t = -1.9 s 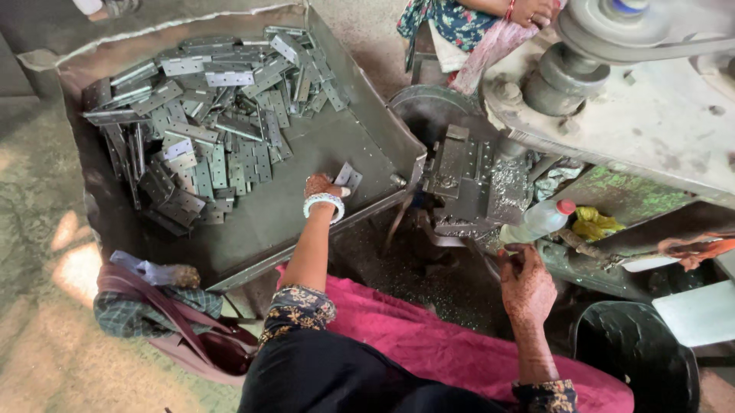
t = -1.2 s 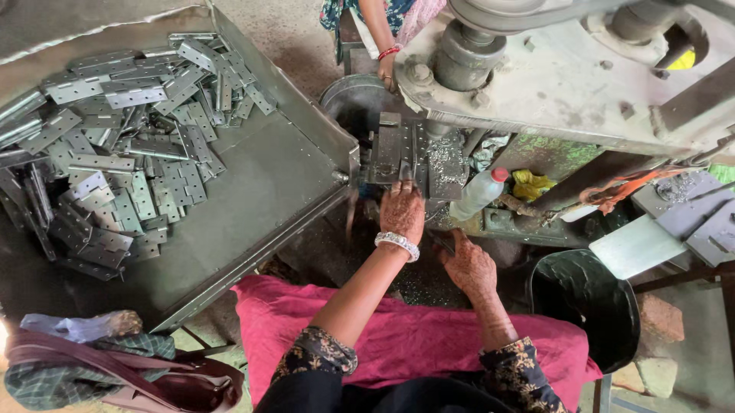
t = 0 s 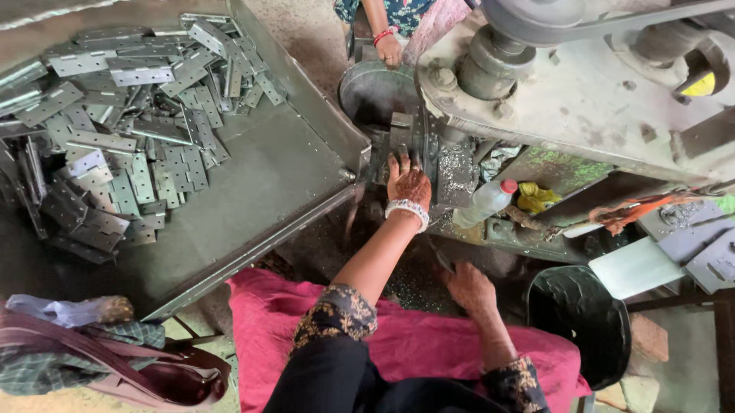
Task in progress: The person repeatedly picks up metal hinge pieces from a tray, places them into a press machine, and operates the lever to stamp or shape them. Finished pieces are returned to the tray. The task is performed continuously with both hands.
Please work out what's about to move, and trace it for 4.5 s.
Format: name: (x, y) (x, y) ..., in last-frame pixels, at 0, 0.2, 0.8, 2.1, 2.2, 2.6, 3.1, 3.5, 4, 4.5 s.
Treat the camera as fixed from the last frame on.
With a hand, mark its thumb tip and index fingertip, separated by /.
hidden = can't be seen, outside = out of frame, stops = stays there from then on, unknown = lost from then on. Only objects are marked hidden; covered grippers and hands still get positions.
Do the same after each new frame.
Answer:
metal press lever: (438, 254) (430, 270) (434, 253) (429, 268) (436, 256) (436, 257) (437, 253) (443, 255) (462, 260) (442, 241)
steel hinge: (179, 169) (179, 169) (179, 169) (179, 169) (179, 169) (179, 169) (179, 169) (179, 169) (170, 182) (210, 220)
left hand: (422, 188)/(418, 177) (422, 183)/(418, 166) (417, 185)/(417, 169) (425, 196)/(416, 191) (424, 193)/(420, 188) (422, 183)/(418, 181) (424, 176)/(419, 165) (404, 199)/(400, 184) (224, 143)/(199, 127) (279, 189)/(287, 170)
right hand: (435, 281)/(449, 281) (434, 283)/(448, 282) (439, 270)/(456, 257) (432, 282)/(444, 284) (434, 275)/(447, 276) (434, 277)/(446, 276) (434, 277)/(448, 275) (456, 274)/(471, 256) (476, 251)/(485, 248) (455, 244)/(465, 241)

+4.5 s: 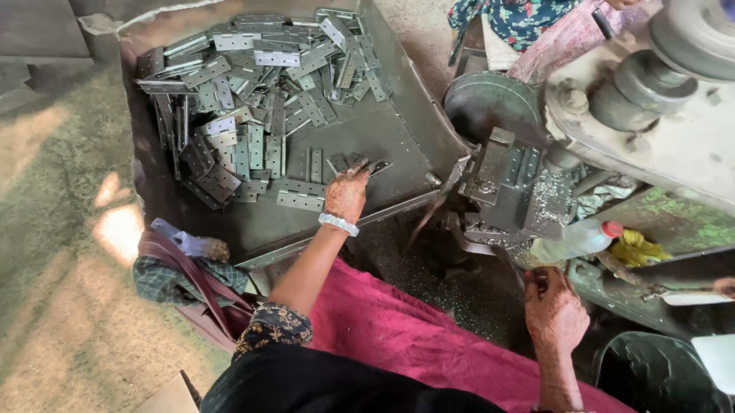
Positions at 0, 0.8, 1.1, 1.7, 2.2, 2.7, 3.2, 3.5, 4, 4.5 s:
metal press lever: (513, 268) (517, 275) (496, 298) (504, 287) (510, 282) (506, 277) (506, 284) (512, 285) (496, 296) (499, 292)
steel hinge: (370, 169) (494, 205) (499, 190) (504, 180) (510, 162) hidden hidden hidden hidden hidden
left hand: (361, 180)/(373, 164) (504, 234)/(496, 214) (506, 215)/(497, 206) (502, 208)/(500, 194) (509, 198)/(510, 183) (490, 233)/(492, 221) (499, 233)/(496, 228) (507, 220)/(502, 216) (507, 211)/(503, 199) (507, 201)/(509, 182)
right hand: (528, 275)/(540, 274) (508, 278)/(532, 269) (490, 309)/(505, 314) (495, 306)/(509, 310) (496, 304)/(512, 310) (496, 292)/(517, 294) (498, 293)/(520, 295) (496, 305)/(512, 304) (493, 304)/(507, 308) (499, 305)/(515, 310)

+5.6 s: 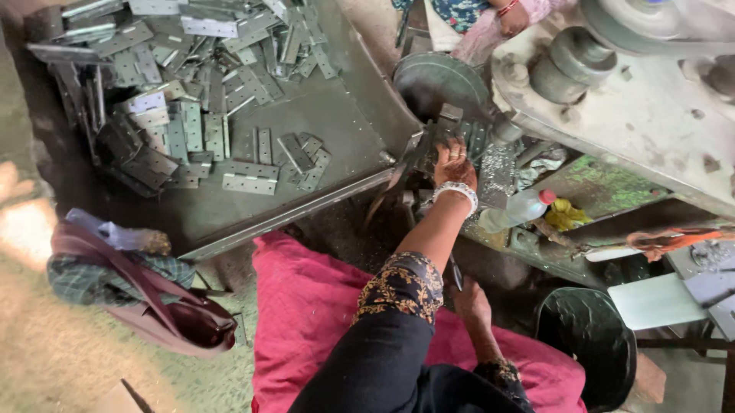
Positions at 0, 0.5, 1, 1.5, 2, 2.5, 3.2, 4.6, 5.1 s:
metal press lever: (455, 272) (461, 247) (473, 265) (473, 265) (459, 251) (457, 260) (461, 249) (467, 244) (451, 263)
folded steel hinge: (295, 153) (295, 153) (388, 195) (441, 180) (450, 165) (451, 166) (456, 141) hidden hidden
left hand: (466, 164)/(462, 150) (318, 152)/(290, 138) (386, 193)/(385, 184) (444, 183)/(440, 170) (458, 196)/(448, 174) (447, 197)/(444, 182) (450, 184)/(448, 172) (456, 195)/(445, 187) (455, 197)/(444, 187)
right hand: (451, 273)/(462, 274) (469, 260)/(483, 256) (397, 226)/(411, 208) (460, 205)/(465, 192) (447, 270)/(462, 268) (444, 273)/(460, 277) (448, 272)/(461, 279) (461, 252)/(477, 242) (443, 276)/(456, 278)

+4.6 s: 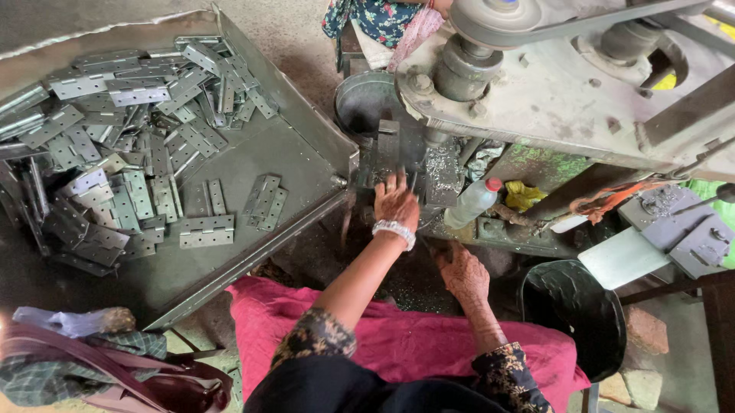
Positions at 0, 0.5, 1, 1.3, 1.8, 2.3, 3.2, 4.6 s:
metal press lever: (432, 245) (426, 267) (424, 269) (426, 269) (426, 263) (432, 256) (433, 270) (440, 229)
folded steel hinge: (272, 209) (272, 209) (272, 209) (272, 209) (272, 209) (272, 209) (272, 209) (282, 191)
left hand: (420, 200)/(409, 193) (420, 201)/(409, 194) (412, 200)/(405, 188) (412, 193)/(409, 178) (409, 187)/(405, 171) (407, 181)/(401, 168) (389, 163)/(384, 146) (279, 199)/(273, 196)
right hand: (437, 253)/(451, 240) (427, 280)/(441, 279) (423, 280)/(437, 281) (425, 279)/(440, 278) (431, 279)/(444, 276) (431, 276)/(443, 276) (432, 284)/(442, 274) (449, 399)/(420, 387)

